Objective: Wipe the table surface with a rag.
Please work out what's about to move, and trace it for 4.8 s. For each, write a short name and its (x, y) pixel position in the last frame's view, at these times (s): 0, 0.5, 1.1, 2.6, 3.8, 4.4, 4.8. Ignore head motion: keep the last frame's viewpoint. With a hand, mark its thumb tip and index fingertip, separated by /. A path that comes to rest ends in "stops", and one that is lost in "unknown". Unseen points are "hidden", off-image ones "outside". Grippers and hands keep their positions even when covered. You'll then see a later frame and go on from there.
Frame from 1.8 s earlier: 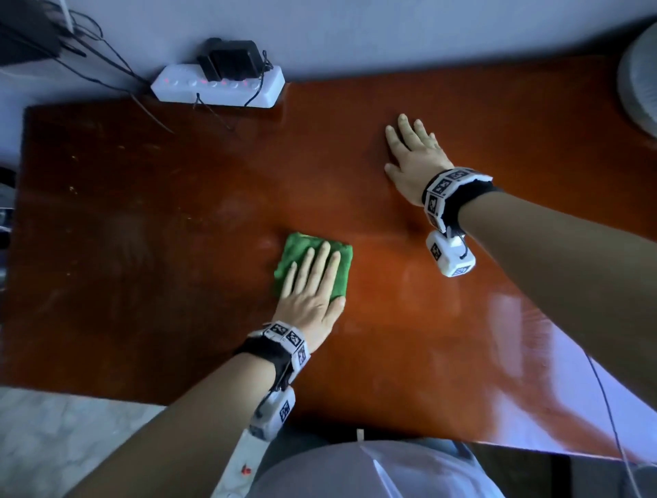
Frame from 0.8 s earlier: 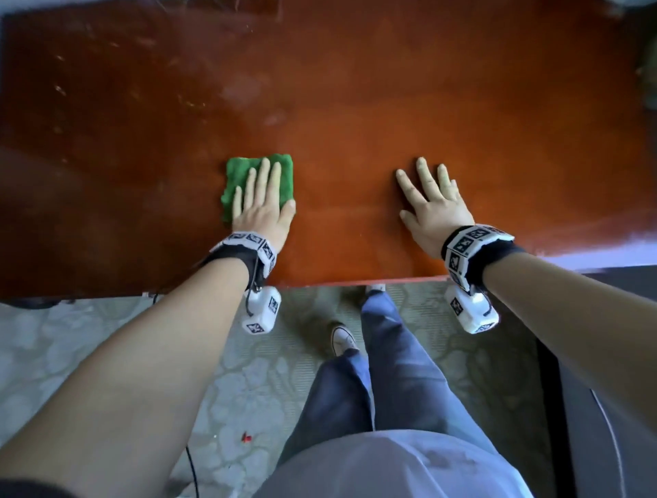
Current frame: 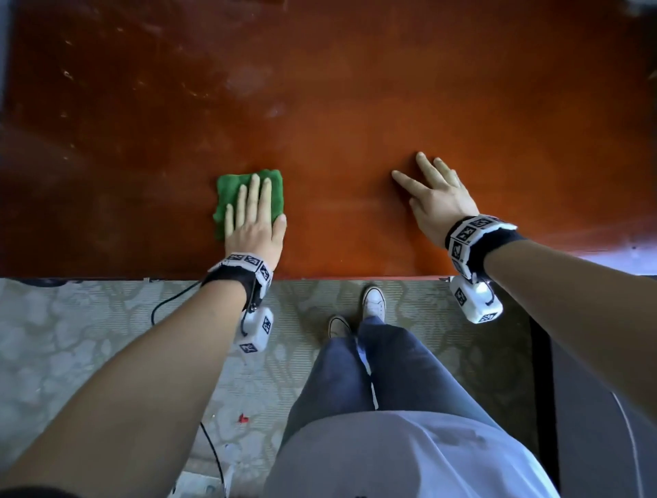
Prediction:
green rag: (249, 203) (386, 230) (207, 230) (383, 244) (196, 247) (240, 215) (254, 113)
left hand: (280, 216)/(263, 183) (416, 262)/(412, 223) (237, 241)/(223, 209) (393, 275)/(414, 242) (218, 276)/(223, 243) (270, 246)/(269, 205) (285, 133)/(279, 96)
right hand: (418, 195)/(398, 167) (443, 191)/(404, 163) (419, 215)/(410, 176) (457, 227)/(452, 203) (320, 258)/(322, 222) (318, 211)/(319, 173) (324, 136)/(319, 95)

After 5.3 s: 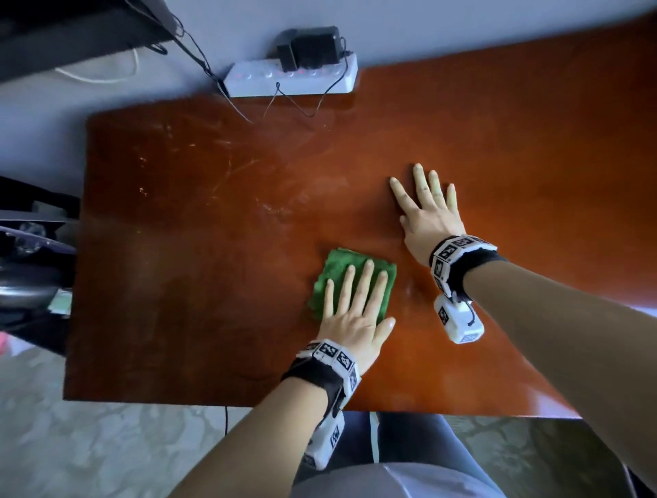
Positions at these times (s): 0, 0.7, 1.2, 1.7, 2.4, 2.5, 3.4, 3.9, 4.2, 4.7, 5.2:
green rag: (353, 285) (339, 168) (310, 140) (261, 145) (333, 133) (331, 130) (312, 215) (190, 220) (282, 283) (196, 235) (212, 309)
left hand: (389, 318)/(380, 273) (375, 178)/(359, 145) (344, 139)/(321, 111) (295, 143)/(271, 119) (368, 145)/(353, 110) (365, 140)/(351, 106) (345, 227)/(332, 195) (223, 224)/(202, 197) (307, 315)/(306, 273) (228, 251)/(219, 215) (237, 327)/(240, 291)
right hand: (407, 214)/(396, 176) (386, 151)/(379, 121) (388, 152)/(379, 119) (387, 153)/(378, 118) (387, 153)/(377, 117) (387, 153)/(377, 117) (351, 188)/(347, 153) (354, 210)/(345, 175) (345, 251)/(335, 216) (361, 328)/(360, 289) (362, 343)/(360, 305)

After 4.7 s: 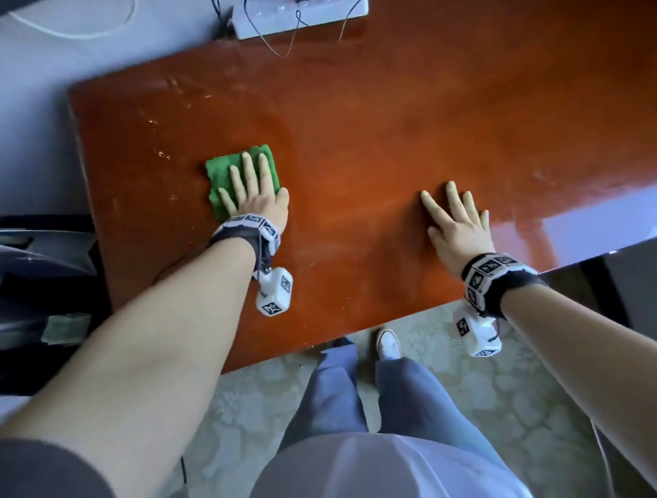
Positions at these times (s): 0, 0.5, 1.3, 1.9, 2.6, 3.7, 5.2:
green rag: (243, 182) (286, 249) (220, 331) (292, 316) (191, 352) (183, 266) (227, 246)
left hand: (281, 191)/(263, 157) (315, 261)/(310, 224) (251, 326)/(233, 296) (327, 332)/(313, 298) (227, 366)/(217, 331) (225, 257)/(193, 234) (266, 247)/(247, 217)
right hand: (434, 228)/(426, 191) (440, 239)/(429, 205) (404, 285)/(399, 251) (362, 305)/(355, 271) (276, 329)/(266, 294) (329, 208)/(327, 172) (333, 207)/(327, 170)

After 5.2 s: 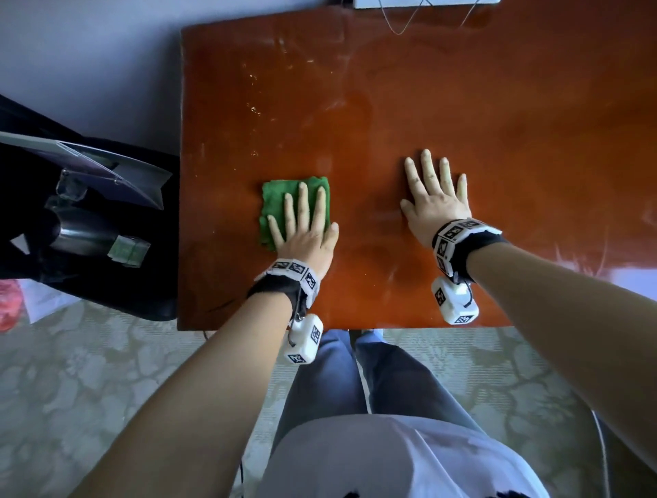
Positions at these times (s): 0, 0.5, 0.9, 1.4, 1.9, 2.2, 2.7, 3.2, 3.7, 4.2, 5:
green rag: (295, 212) (262, 252) (328, 256) (324, 244) (336, 286) (301, 295) (205, 268) (239, 263) (203, 215) (216, 124) (287, 73)
left hand: (331, 222)/(319, 189) (295, 266)/(287, 231) (365, 278)/(353, 240) (352, 265)/(355, 229) (366, 310)/(372, 276) (342, 307)/(331, 272) (241, 270)/(226, 241) (278, 271)/(260, 239) (248, 219)/(228, 191) (254, 141)/(245, 111) (328, 97)/(318, 62)
right hand: (406, 199)/(410, 160) (408, 203)/(409, 164) (408, 204)/(409, 165) (473, 269)/(460, 230) (477, 290)/(472, 253) (465, 298)/(462, 260) (349, 260)/(338, 228) (319, 213)/(304, 184) (307, 194)/(292, 163) (318, 181)/(315, 147) (354, 132)/(356, 97)

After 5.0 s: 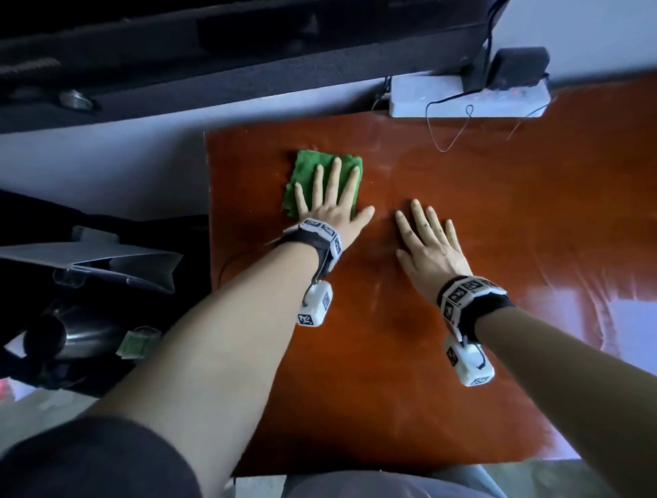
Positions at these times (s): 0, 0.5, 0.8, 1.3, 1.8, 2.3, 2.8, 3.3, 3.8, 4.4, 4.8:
green rag: (323, 184) (359, 223) (366, 153) (408, 160) (314, 142) (347, 128) (352, 129) (311, 151) (277, 156) (308, 134) (222, 143)
left hand: (369, 210)/(355, 171) (397, 263)/(392, 219) (408, 178)/(398, 141) (440, 191)/(444, 153) (348, 152)/(338, 120) (389, 143)/(376, 108) (402, 145)/(381, 111) (351, 163)/(336, 133) (313, 170)/(307, 138) (354, 151)/(340, 118) (261, 146)/(247, 119)
right hand: (400, 248)/(400, 210) (412, 243)/(416, 201) (423, 216)/(440, 176) (449, 196)/(465, 162) (440, 192)/(461, 159) (435, 193)/(451, 156) (434, 193)/(451, 157) (435, 192)/(451, 156) (381, 201)/(392, 163) (379, 203)/(386, 164) (375, 201)/(385, 163)

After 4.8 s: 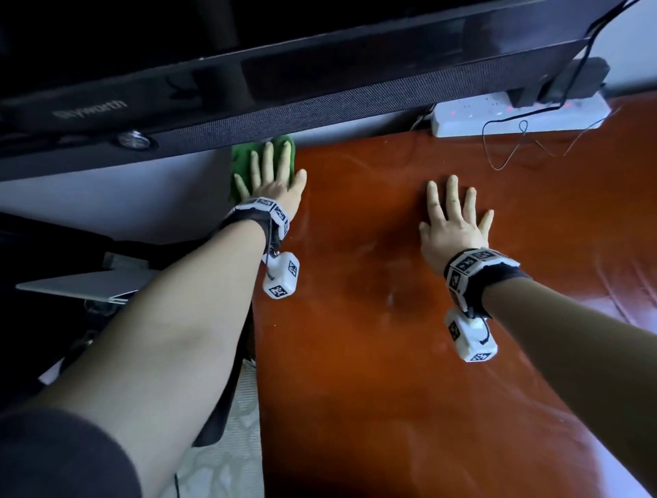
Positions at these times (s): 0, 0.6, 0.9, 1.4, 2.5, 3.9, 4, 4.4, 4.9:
green rag: (263, 169) (347, 151) (259, 197) (256, 175) (379, 156) (430, 196) (430, 197) (459, 196) (430, 226)
left hand: (301, 172)/(287, 144) (379, 177)/(365, 162) (304, 203)/(286, 176) (301, 180)/(283, 157) (422, 178)/(412, 138) (466, 212)/(447, 178) (478, 211)/(453, 176) (501, 214)/(485, 176) (439, 258)/(461, 222)
right hand: (423, 223)/(433, 184) (424, 223)/(433, 184) (424, 225)/(431, 187) (423, 235)/(431, 195) (455, 231)/(465, 189) (491, 245)/(514, 206) (493, 246)/(514, 206) (504, 252)/(534, 214) (488, 269)/(514, 231)

